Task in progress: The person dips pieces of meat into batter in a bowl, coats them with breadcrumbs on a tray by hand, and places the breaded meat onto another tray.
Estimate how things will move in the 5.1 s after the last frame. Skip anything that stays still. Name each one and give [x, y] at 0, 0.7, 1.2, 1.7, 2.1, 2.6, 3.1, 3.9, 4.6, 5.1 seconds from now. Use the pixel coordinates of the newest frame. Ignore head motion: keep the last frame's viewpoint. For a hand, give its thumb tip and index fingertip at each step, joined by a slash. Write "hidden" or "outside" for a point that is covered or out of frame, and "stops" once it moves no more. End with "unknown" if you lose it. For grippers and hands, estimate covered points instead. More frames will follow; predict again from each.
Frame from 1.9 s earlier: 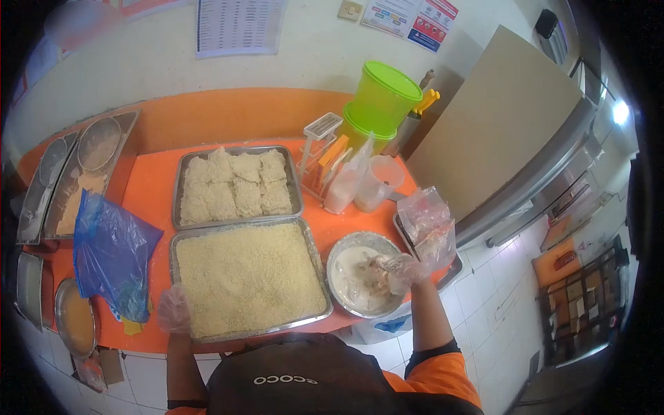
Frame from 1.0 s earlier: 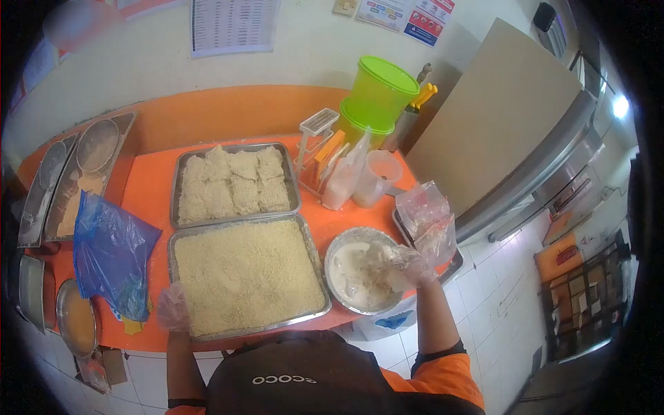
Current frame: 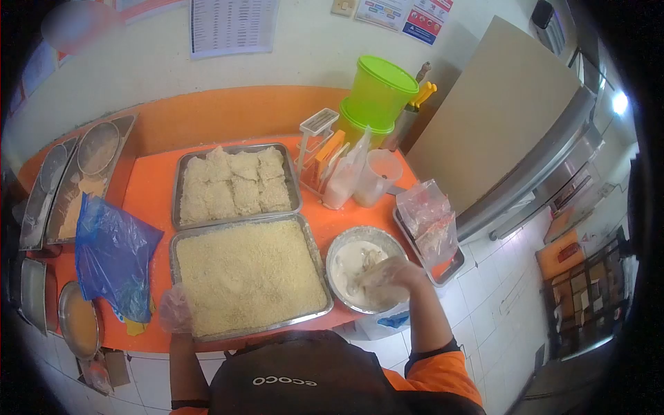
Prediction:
meat fillet: [373, 280] [369, 271] [371, 276] [363, 273] [357, 277] [374, 263] [356, 278] [254, 266] [265, 255] hidden
left hand: [182, 294]/[177, 298] [181, 291]/[176, 295] [183, 290]/[175, 295] [182, 293]/[177, 298] [182, 292]/[179, 295] [184, 291]/[179, 293] [184, 292]/[178, 294] [231, 319]/[201, 282] [271, 253]/[262, 233] [244, 283]/[238, 254]
right hand: [376, 276]/[373, 275] [373, 279]/[375, 275] [377, 273]/[373, 267] [357, 273]/[362, 268] [347, 282]/[350, 277] [375, 256]/[373, 249] [361, 282]/[355, 272] [308, 241]/[310, 239] [378, 276]/[378, 267] [382, 286]/[375, 275]

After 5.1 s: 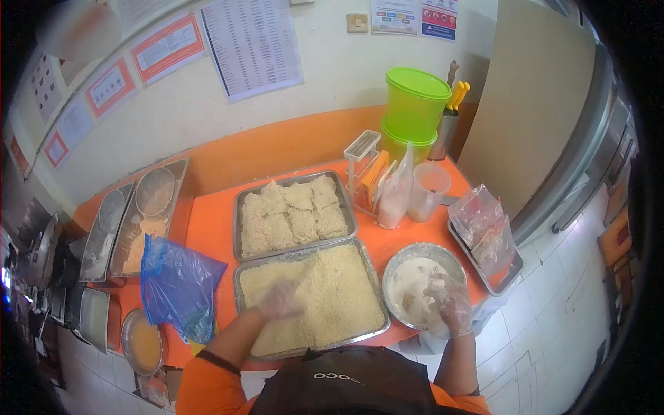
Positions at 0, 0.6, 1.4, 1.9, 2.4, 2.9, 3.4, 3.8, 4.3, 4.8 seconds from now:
meat fillet: hidden hidden hidden hidden [309, 274] [310, 299] [310, 298] [310, 297] [310, 295] [283, 298]
left hand: [304, 307]/[298, 281] [326, 289]/[318, 261] [351, 269]/[343, 243] [327, 279]/[322, 256] [315, 278]/[316, 263] [292, 326]/[286, 298] [314, 294]/[302, 272] [318, 303]/[305, 280] [312, 290]/[308, 283] [278, 288]/[279, 274]
right hand: [435, 302]/[428, 292] [428, 300]/[431, 284] [430, 298]/[430, 287] [438, 296]/[438, 285] [434, 299]/[434, 291] [422, 302]/[422, 286] [422, 302]/[423, 290] [416, 301]/[418, 288] [418, 305]/[418, 291] [419, 308]/[418, 294]

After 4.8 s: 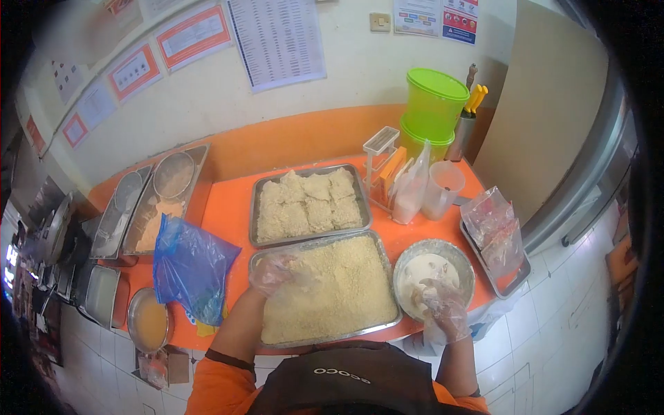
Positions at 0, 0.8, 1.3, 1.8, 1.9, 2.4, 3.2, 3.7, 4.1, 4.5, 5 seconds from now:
meat fillet: [295, 282] [272, 218] stops
meat fillet: hidden hidden hidden [422, 290] [421, 289] [427, 284] [436, 275] [426, 270] [434, 277] [440, 274] [440, 286]
left hand: [290, 273]/[293, 259] [267, 202]/[274, 193] [279, 193]/[274, 187] [263, 217]/[257, 202] [255, 239]/[250, 225] [270, 290]/[267, 289] [270, 297]/[266, 295] stops
right hand: [427, 301]/[427, 287] [430, 305]/[434, 292] [445, 298]/[445, 292] [420, 299]/[422, 296] [419, 297]/[422, 295] [421, 287]/[426, 284] [434, 273]/[439, 269] [426, 277]/[433, 270] [444, 270]/[443, 268] [450, 270]/[450, 262] [452, 278]/[457, 275]

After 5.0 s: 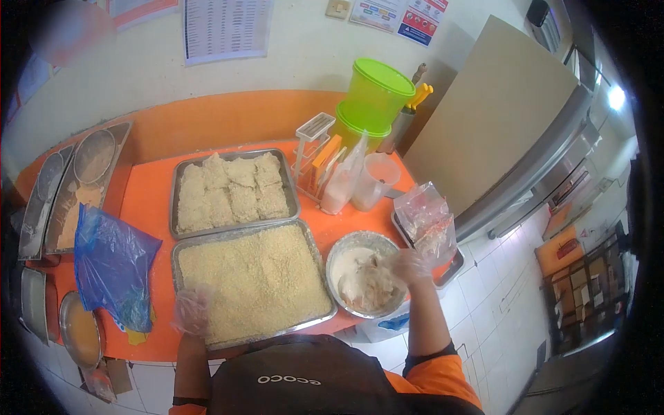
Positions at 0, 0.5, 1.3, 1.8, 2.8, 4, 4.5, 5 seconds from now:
meat fillet: [376, 278] [374, 275] [381, 283] [372, 277] [368, 291] [251, 277] [253, 296] [253, 296]
left hand: [201, 296]/[194, 294] [199, 298]/[196, 295] [198, 295]/[192, 291] [200, 297]/[194, 297] [200, 297]/[194, 295] [223, 320]/[192, 296] [237, 314]/[220, 292] [238, 277]/[224, 254]
right hand: [388, 270]/[392, 268] [384, 266]/[384, 265] [393, 280]/[389, 275] [375, 278]/[377, 270] [375, 299]/[370, 285] [256, 279]/[262, 276] [321, 299]/[321, 288] [349, 298]/[347, 284]

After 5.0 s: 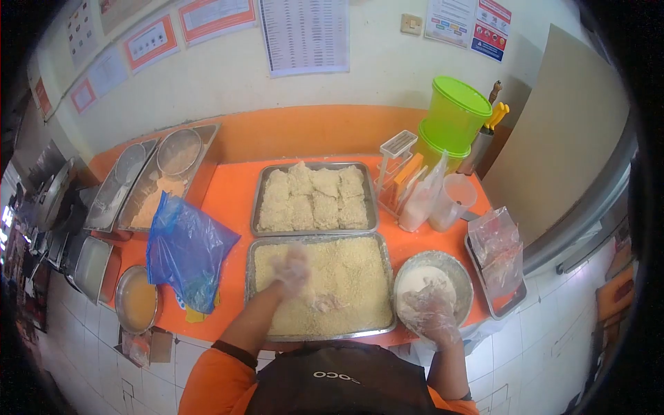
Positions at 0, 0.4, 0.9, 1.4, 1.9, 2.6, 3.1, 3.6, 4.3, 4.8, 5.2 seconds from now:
meat fillet: [320, 298] [320, 298] [320, 298] hidden hidden hidden hidden [323, 280] [309, 287] [304, 283] [299, 281]
left hand: [308, 279]/[299, 256] [297, 312]/[288, 294] [328, 263]/[314, 237] [323, 273]/[314, 246] [301, 316]/[299, 299] [351, 272]/[339, 240] [320, 278]/[308, 257] [323, 280]/[324, 273] [290, 300]/[283, 294] [334, 283]/[320, 253] [305, 262]/[293, 238]
right hand: [409, 313]/[410, 300] [413, 315]/[418, 301] [414, 322]/[414, 309] [415, 322]/[411, 310] [416, 320]/[414, 310] [422, 326]/[423, 318] [423, 326]/[425, 313] [419, 320]/[422, 309] [411, 317]/[414, 304] [415, 323]/[415, 312] [417, 324]/[414, 314]

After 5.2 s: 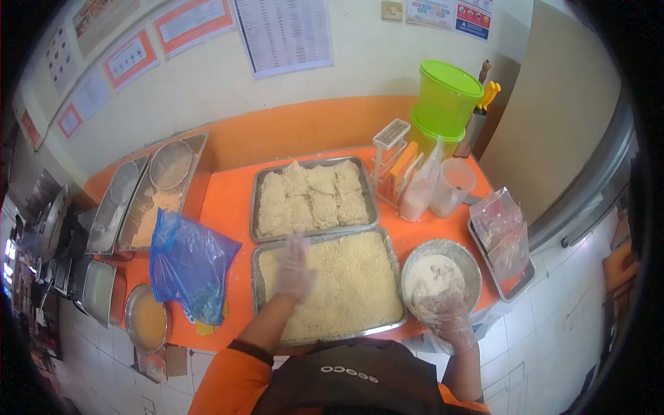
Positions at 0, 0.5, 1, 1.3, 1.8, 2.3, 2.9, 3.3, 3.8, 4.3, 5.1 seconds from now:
meat fillet: [305, 283] [299, 280] [299, 253] [297, 220] [299, 205] stops
meat fillet: hidden hidden hidden hidden hidden [439, 295] [429, 287] [448, 275] [451, 296] [447, 291] [440, 291]
left hand: [308, 264]/[294, 241] [302, 285]/[290, 278] [300, 257]/[292, 240] [293, 213]/[290, 197] [301, 189]/[295, 179] [285, 170]/[285, 159] [270, 303]/[265, 297] [273, 301]/[268, 299] [277, 301]/[272, 300] stops
right hand: [427, 317]/[423, 307] [425, 317]/[425, 304] [431, 319]/[431, 309] [434, 321]/[435, 311] [443, 316]/[447, 314] [453, 296]/[457, 287] [427, 286]/[432, 284] [448, 270]/[453, 264] [465, 290]/[469, 287] [459, 286]/[455, 281] [442, 300]/[448, 296]

